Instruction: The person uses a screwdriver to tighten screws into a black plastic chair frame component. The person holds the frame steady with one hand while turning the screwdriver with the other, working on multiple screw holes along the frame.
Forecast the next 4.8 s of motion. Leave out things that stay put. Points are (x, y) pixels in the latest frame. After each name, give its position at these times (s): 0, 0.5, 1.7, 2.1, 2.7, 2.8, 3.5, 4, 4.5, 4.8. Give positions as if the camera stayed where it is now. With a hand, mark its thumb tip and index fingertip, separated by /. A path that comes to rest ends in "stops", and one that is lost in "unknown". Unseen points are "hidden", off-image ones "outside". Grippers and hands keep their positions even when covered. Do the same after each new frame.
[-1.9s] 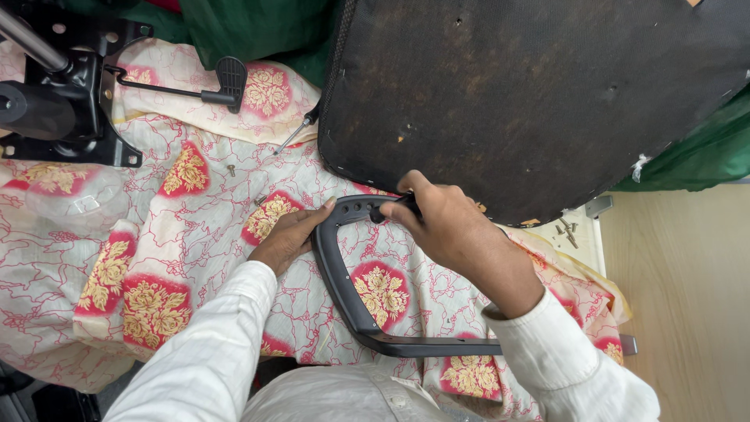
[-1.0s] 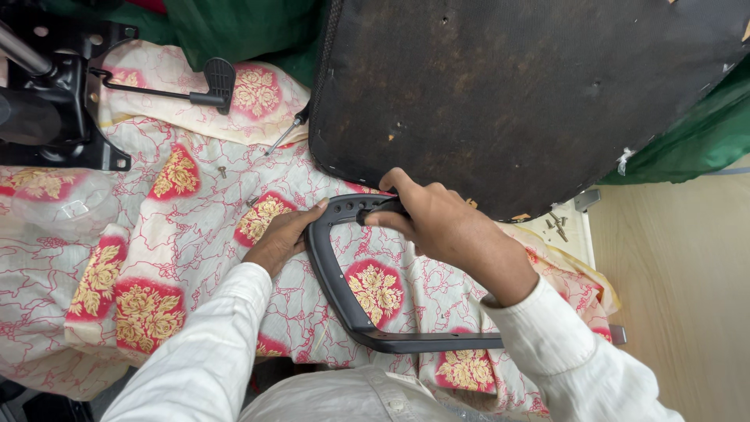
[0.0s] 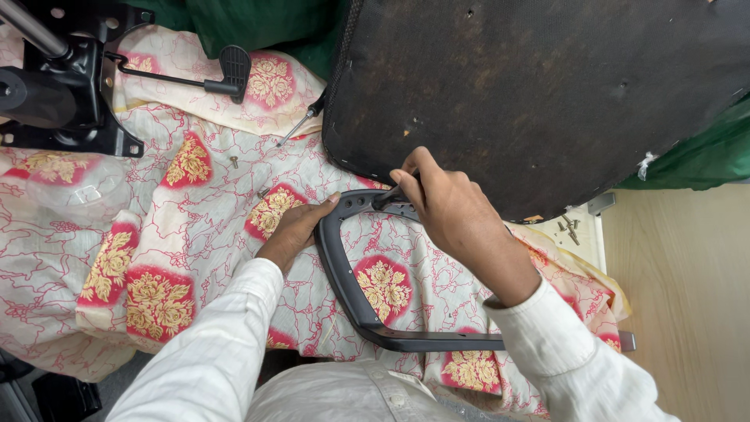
black-handled screwdriver: (383, 199) (395, 185) (390, 197) (389, 217) (387, 201) (390, 193) (393, 192) (388, 191) (388, 196) (393, 198)
right hand: (394, 177)/(409, 176) (386, 189)/(394, 160) (401, 208)/(394, 182) (392, 196)/(408, 204) (384, 210)/(392, 159) (384, 197)/(408, 149) (399, 198)/(408, 166) (398, 179)/(409, 169) (389, 175)/(407, 175) (410, 191)/(409, 162)

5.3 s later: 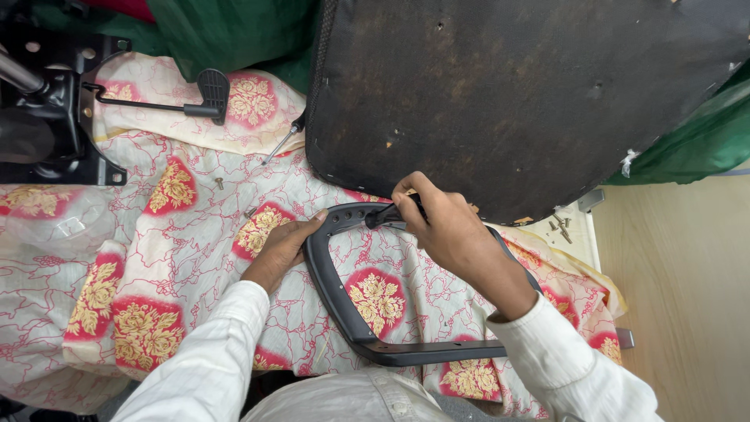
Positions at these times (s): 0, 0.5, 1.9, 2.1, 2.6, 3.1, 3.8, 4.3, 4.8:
black-handled screwdriver: (379, 218) (377, 238) (375, 215) (378, 214) (373, 217) (372, 209) (380, 220) (369, 219) (370, 218)
right hand: (396, 202)/(402, 199) (386, 216)/(387, 214) (386, 192)/(400, 199) (384, 211)/(382, 187) (372, 214)/(374, 178) (371, 213)/(375, 182) (393, 195)/(400, 191) (371, 229)/(368, 185) (378, 198)/(381, 181)

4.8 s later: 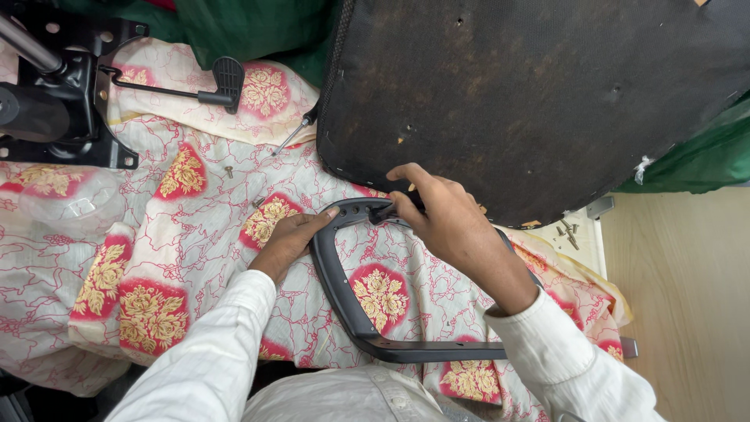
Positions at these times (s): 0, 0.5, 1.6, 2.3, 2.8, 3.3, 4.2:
right hand: (390, 194)/(394, 177) (388, 192)/(403, 191) (395, 221)/(381, 176) (388, 215)/(391, 177) (392, 222)/(382, 181) (398, 201)/(403, 193) (395, 220)/(404, 192)

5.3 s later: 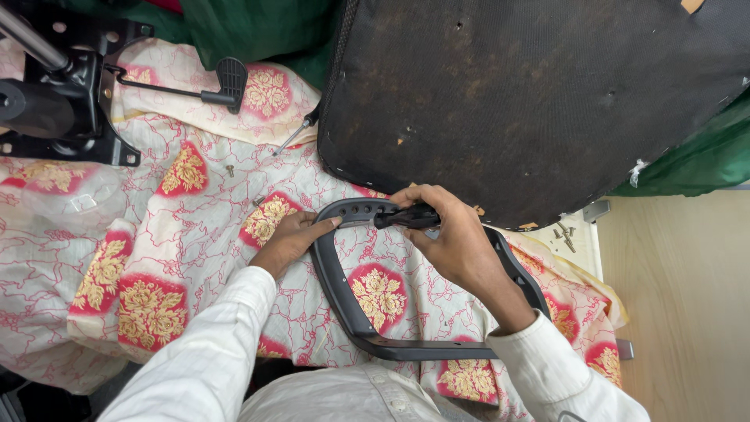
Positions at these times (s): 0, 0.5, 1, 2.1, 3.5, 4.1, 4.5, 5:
black-handled screwdriver: (388, 219) (386, 224) (383, 221) (417, 265) (401, 260) stops
left hand: (336, 221)/(327, 225) (334, 222)/(318, 223) (335, 224)/(321, 224) (341, 233)/(332, 222) (350, 229)/(325, 191) (338, 233)/(311, 225) stops
right hand: (400, 232)/(394, 199) (400, 232)/(392, 197) (399, 221)/(415, 210) (448, 269)/(448, 275) (453, 252)/(437, 246) (597, 289)/(580, 284) (600, 260)/(569, 249) (407, 272)/(419, 237)

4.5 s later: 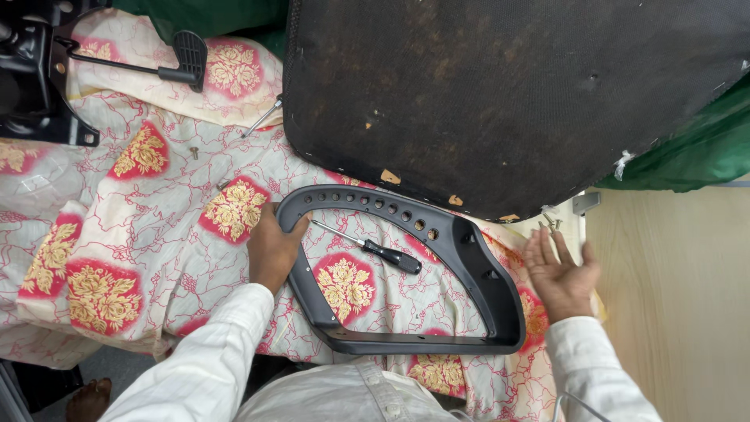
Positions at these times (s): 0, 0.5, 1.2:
black-handled screwdriver: (371, 246) (372, 243) (380, 265)
left hand: (310, 216)/(282, 209) (312, 214)/(284, 208) (293, 224)/(289, 225)
right hand: (583, 243)/(553, 231) (379, 255)/(392, 219) (380, 279)/(395, 266)

